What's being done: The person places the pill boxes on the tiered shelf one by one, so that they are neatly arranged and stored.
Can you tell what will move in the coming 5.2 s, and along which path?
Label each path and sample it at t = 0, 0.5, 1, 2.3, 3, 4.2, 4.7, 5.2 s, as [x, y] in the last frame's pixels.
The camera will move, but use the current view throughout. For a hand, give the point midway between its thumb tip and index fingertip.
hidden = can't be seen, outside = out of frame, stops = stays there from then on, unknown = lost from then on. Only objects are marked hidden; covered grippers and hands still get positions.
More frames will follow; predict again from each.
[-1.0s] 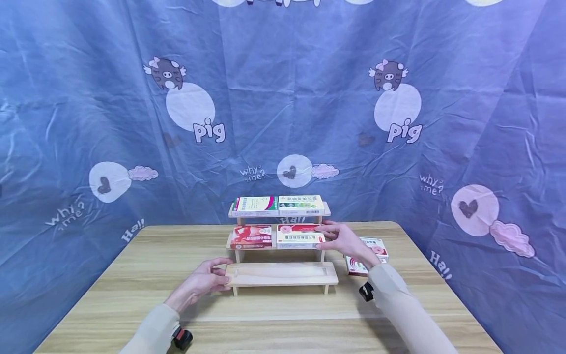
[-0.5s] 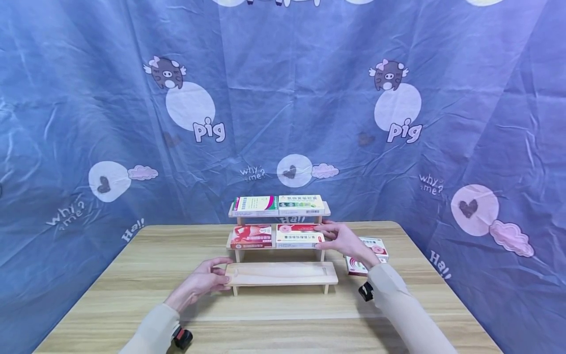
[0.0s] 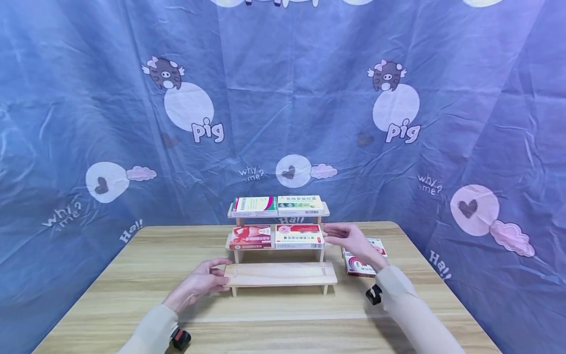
white pill box with maroon swirl: [365, 265] [365, 265] [365, 265] [365, 268] [363, 272] [343, 274] [325, 275] [309, 275]
right hand: [331, 234] [347, 240] [365, 252] [384, 273] [383, 281] [366, 283] [347, 284] [330, 284]

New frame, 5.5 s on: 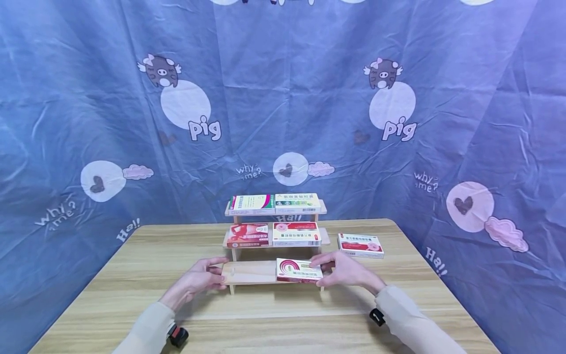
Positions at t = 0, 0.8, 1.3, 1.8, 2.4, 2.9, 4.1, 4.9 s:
white pill box with maroon swirl: [299, 270] [273, 269] [259, 270] [251, 270] stops
right hand: [319, 280] [292, 278] [277, 277] [267, 277] [268, 277] [283, 275] [330, 262] [355, 255]

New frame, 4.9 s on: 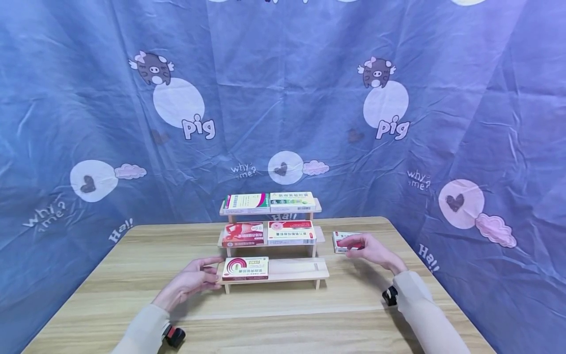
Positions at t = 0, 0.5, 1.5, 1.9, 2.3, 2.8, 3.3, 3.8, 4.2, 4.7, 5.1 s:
white and red pill box with pink circle: [355, 243] [355, 243] [353, 243] [351, 249] [351, 250] [349, 254] [348, 258] [333, 266] [320, 268] [304, 268] [298, 268]
right hand: [350, 253] [366, 244] [369, 251] [371, 257] [371, 258] [372, 260] [372, 266] [357, 272] [342, 273] [326, 273] [319, 276]

